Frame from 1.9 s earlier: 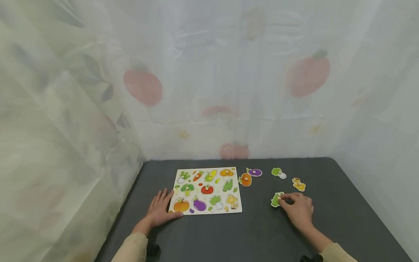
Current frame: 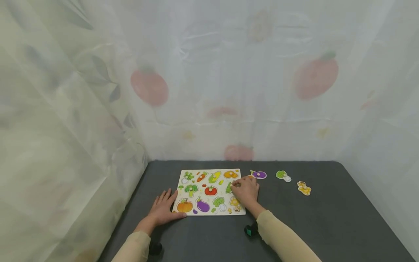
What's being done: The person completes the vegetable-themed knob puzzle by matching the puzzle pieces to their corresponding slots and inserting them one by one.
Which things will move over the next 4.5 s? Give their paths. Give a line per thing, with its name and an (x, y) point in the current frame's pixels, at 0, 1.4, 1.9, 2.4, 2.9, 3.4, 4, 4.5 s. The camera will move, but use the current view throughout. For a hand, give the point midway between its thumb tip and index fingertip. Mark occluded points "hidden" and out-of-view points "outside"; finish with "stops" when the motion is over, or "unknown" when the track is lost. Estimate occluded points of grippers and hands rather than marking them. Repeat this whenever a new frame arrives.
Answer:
right hand: (228, 187) (229, 187) (229, 187) (229, 187) (234, 182) (247, 173) (251, 178) (248, 181)

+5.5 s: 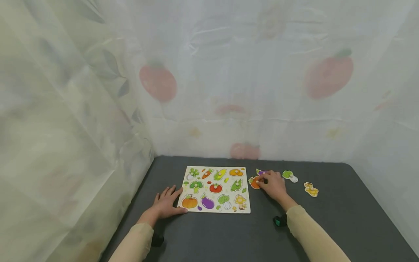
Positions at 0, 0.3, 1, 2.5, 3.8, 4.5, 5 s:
orange pumpkin puzzle piece: (255, 183) (257, 185) (258, 186) (206, 195) (188, 201) stops
right hand: (254, 182) (256, 185) (255, 187) (201, 196) (183, 202) stops

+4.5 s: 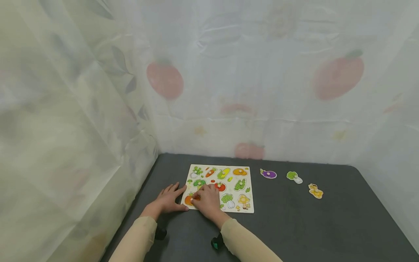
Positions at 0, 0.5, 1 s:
right hand: (187, 201) (188, 200) (211, 186)

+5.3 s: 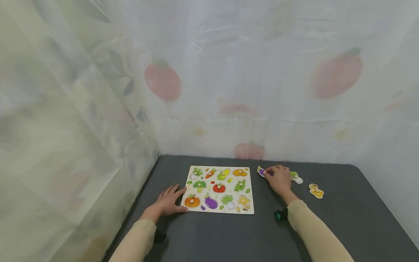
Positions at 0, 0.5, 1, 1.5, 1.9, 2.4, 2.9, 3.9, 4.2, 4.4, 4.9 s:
purple eggplant puzzle piece: (264, 172) (241, 178) (222, 191) (212, 200) stops
right hand: (262, 174) (237, 180) (218, 192) (208, 200) (204, 203) (205, 204) (205, 203) (204, 203) (205, 203) (206, 200) (216, 192)

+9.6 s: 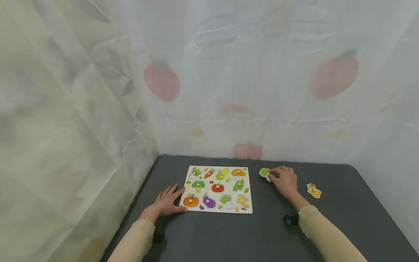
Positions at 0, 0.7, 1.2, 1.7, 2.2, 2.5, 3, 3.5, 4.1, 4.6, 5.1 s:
green and white cabbage puzzle piece: (267, 175) (237, 189) (229, 200) stops
right hand: (265, 175) (233, 191) (225, 201) (223, 203) (222, 203) (222, 203) (223, 203) (222, 203) (248, 188) (295, 184) (311, 190)

